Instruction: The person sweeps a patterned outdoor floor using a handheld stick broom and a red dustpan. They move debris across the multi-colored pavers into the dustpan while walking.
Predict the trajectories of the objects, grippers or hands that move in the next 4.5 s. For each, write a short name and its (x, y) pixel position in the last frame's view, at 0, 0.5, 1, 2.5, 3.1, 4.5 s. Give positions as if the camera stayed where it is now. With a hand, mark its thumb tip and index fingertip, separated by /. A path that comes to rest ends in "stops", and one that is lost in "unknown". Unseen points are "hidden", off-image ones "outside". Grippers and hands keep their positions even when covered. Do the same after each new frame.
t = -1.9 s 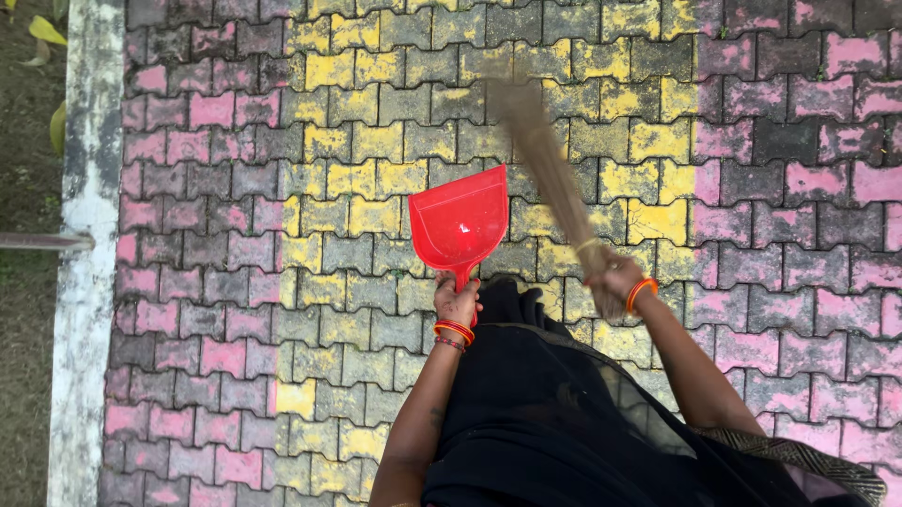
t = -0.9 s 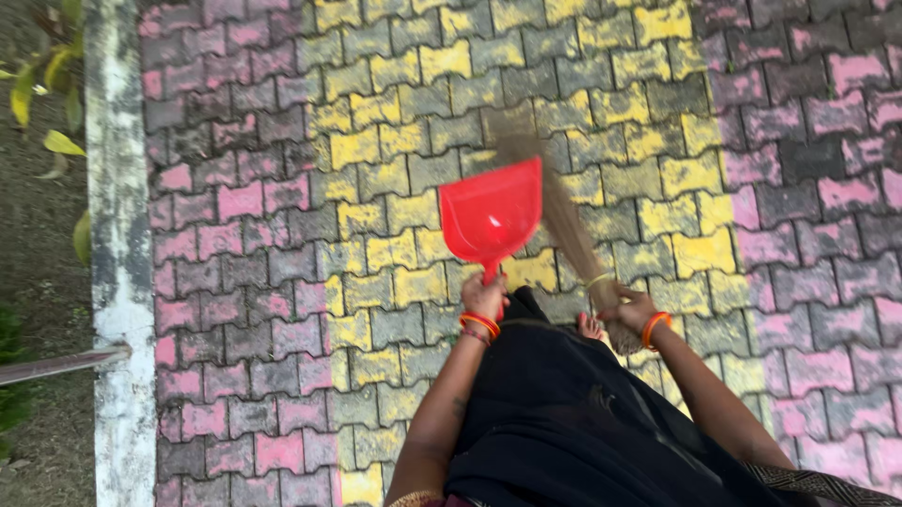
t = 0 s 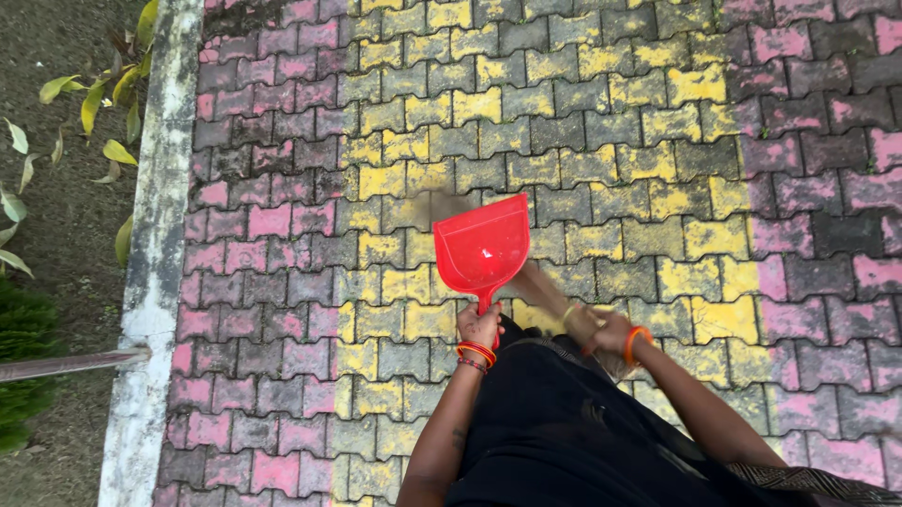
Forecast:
red plastic dustpan: (482, 249) (525, 233) (566, 197) (487, 108) (500, 48) outside
brown stick broom: (531, 282) (613, 227) (581, 255) (628, 99) (524, 134) outside
left hand: (498, 302)/(495, 309) (541, 286)/(538, 293) (576, 251)/(572, 259) (495, 156)/(492, 163) (517, 98)/(512, 105) (549, 28)/(546, 39)
right hand: (586, 351)/(584, 308) (620, 295)/(632, 292) (650, 314)/(635, 279) (611, 160)/(622, 164) (579, 162)/(575, 157) (657, 40)/(679, 34)

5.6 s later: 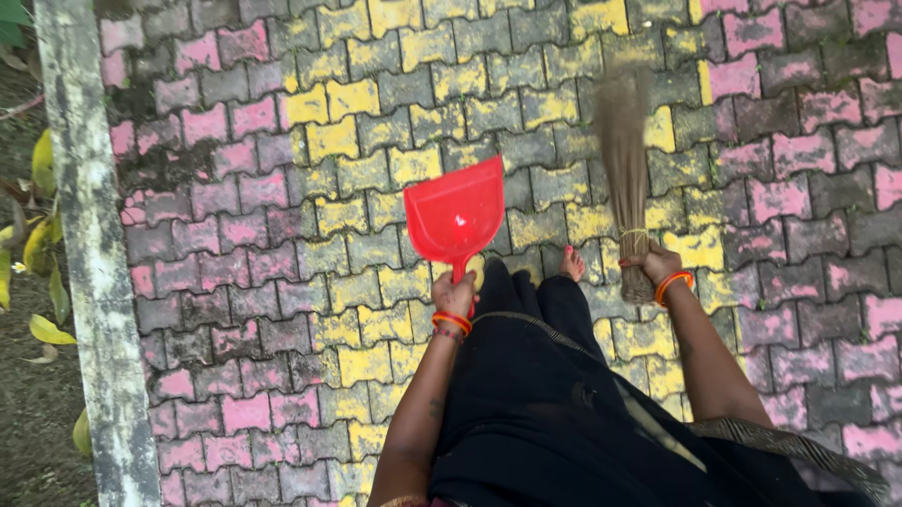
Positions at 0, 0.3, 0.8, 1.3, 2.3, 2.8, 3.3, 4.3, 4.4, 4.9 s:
red plastic dustpan: (455, 215) (463, 196) (504, 118) (493, 117) (435, 42) outside outside outside outside outside
brown stick broom: (627, 186) (544, 201) (591, 119) (560, 119) (520, 68) (499, 48) outside outside outside outside
left hand: (472, 270)/(471, 276) (483, 248)/(480, 253) (524, 180)/(523, 188) (517, 166)/(515, 174) (450, 95)/(448, 102) (455, 56)/(453, 66) (478, 15)/(478, 25) outside outside outside
right hand: (622, 258)/(643, 242) (562, 274)/(568, 266) (646, 197)/(654, 165) (586, 188)/(590, 180) (535, 136)/(547, 129) (562, 122)/(567, 95) (586, 35)/(595, 28) outside outside outside

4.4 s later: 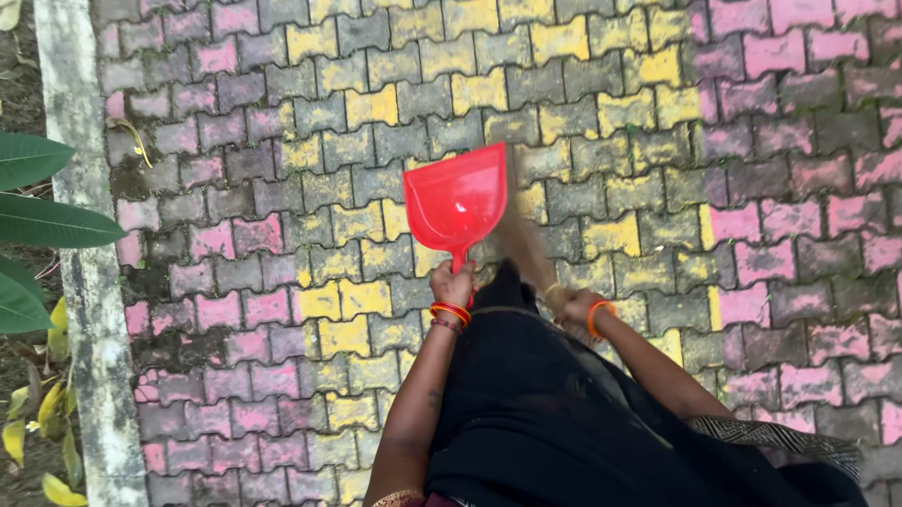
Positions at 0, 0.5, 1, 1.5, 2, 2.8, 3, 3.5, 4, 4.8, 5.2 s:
red plastic dustpan: (455, 201) (433, 182) (432, 157) (475, 87) (455, 96) (421, 1) (409, 11) outside outside outside outside
brown stick broom: (526, 249) (506, 213) (524, 170) (543, 98) (550, 99) outside (516, 35) (479, 28) outside outside outside
left hand: (471, 261)/(469, 266) (449, 238)/(447, 245) (450, 210)/(449, 221) (494, 148)/(493, 156) (480, 145)/(480, 153) (434, 58)/(430, 67) (423, 65)/(421, 75) (430, 22)/(428, 31) outside outside outside
right hand: (553, 310)/(559, 292) (554, 295)/(567, 267) (544, 237)/(546, 221) (602, 170)/(603, 140) (568, 155)/(580, 152) (555, 57)/(577, 57) (519, 96)/(534, 92) (536, 94)/(543, 67) outside outside outside

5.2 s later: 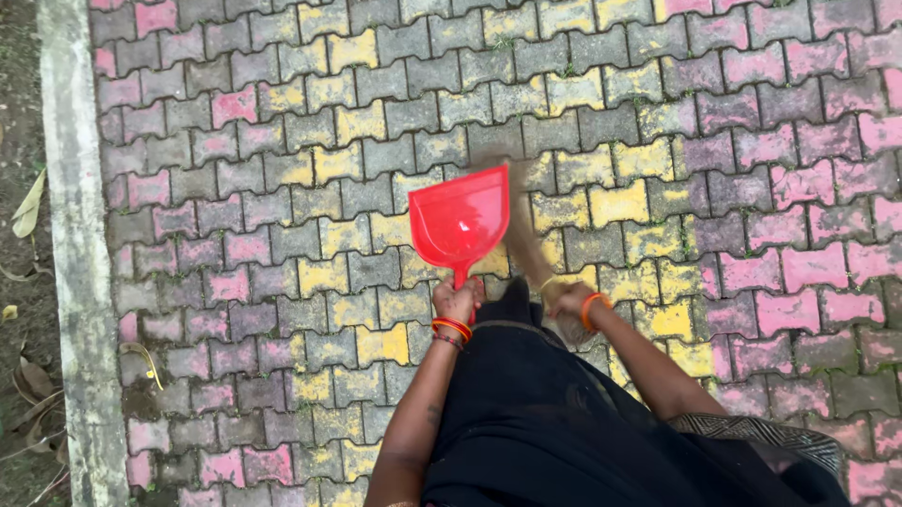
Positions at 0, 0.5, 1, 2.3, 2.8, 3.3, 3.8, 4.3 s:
red plastic dustpan: (459, 221) (444, 166) (418, 186) (478, 88) (487, 27) outside outside outside
brown stick broom: (528, 251) (521, 190) (517, 169) (509, 174) (574, 17) (481, 68) outside outside
left hand: (474, 277)/(473, 278) (456, 226)/(452, 232) (438, 234)/(436, 242) (498, 143)/(496, 153) (499, 81)/(497, 90) (449, 42)/(447, 50) (479, 10)/(474, 19) outside
right hand: (550, 315)/(558, 298) (565, 276)/(576, 238) (525, 230)/(537, 225) (573, 211)/(559, 197) (594, 92)/(614, 69) (528, 105)/(528, 102) (581, 33)/(598, 21) (560, 26)/(556, 24)

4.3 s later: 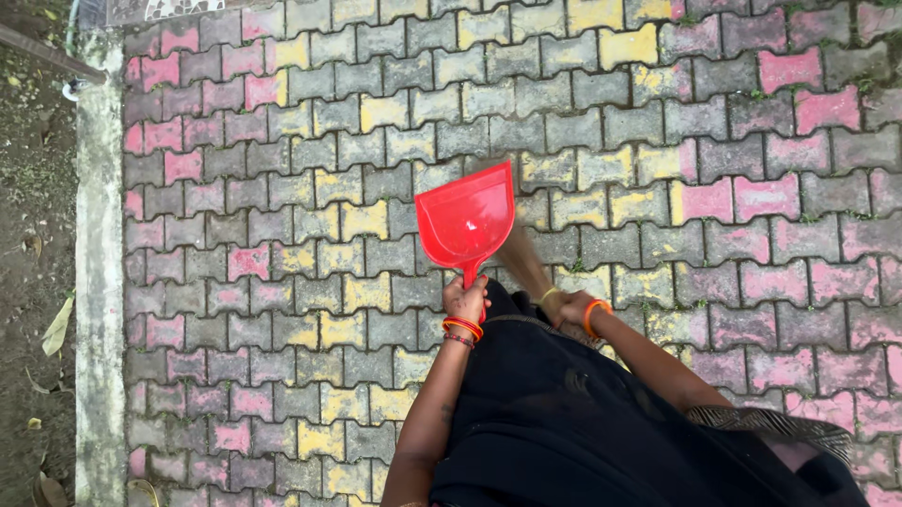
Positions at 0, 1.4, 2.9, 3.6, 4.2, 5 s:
red plastic dustpan: (467, 220) (512, 160) (498, 43) (486, 31) (430, 70) (380, 139)
brown stick broom: (519, 258) (537, 217) outside (539, 89) (510, 31) (420, 2)
left hand: (483, 276)/(480, 283) (527, 214)/(522, 221) (520, 92)/(517, 102) (525, 75)/(525, 84) (471, 95)/(476, 103) (428, 147)/(436, 153)
right hand: (556, 317)/(554, 297) (606, 276)/(597, 239) (644, 54)/(651, 54) (621, 104)/(596, 87) (546, 64)/(551, 66) (478, 31)/(475, 5)

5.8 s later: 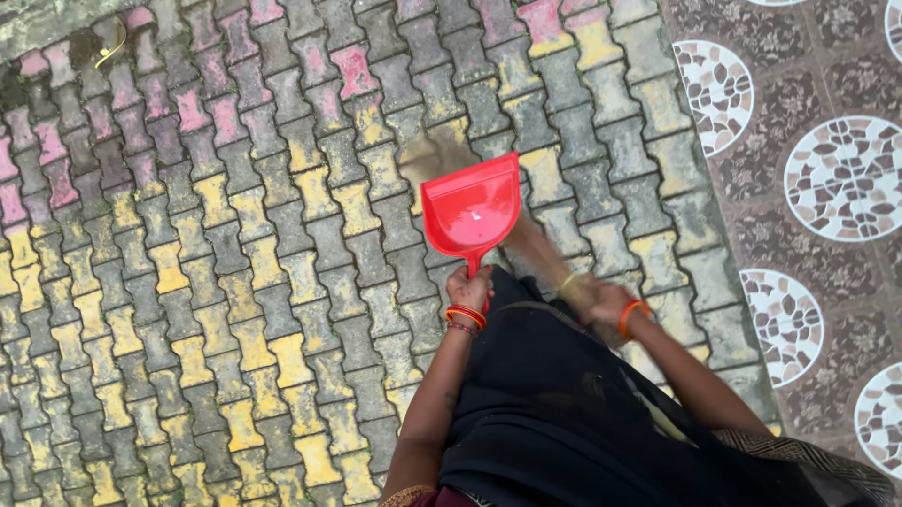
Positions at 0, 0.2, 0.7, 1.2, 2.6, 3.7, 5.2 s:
red plastic dustpan: (471, 210) (488, 209) (493, 205) (500, 193) (384, 178) (360, 189) (333, 247)
brown stick broom: (528, 242) (614, 175) (541, 256) (579, 156) (552, 109) (484, 48) (432, 244)
left hand: (487, 266)/(485, 272) (504, 266)/(502, 274) (516, 254)/(514, 262) (523, 243)/(522, 249) (410, 223)/(412, 231) (405, 219)/(411, 228) (384, 253)/(391, 258)
right hand: (581, 322)/(582, 278) (625, 258)/(650, 232) (579, 290)/(586, 278) (623, 238)/(638, 212) (540, 167)/(553, 173) (500, 102)/(509, 105) (494, 224)/(475, 213)

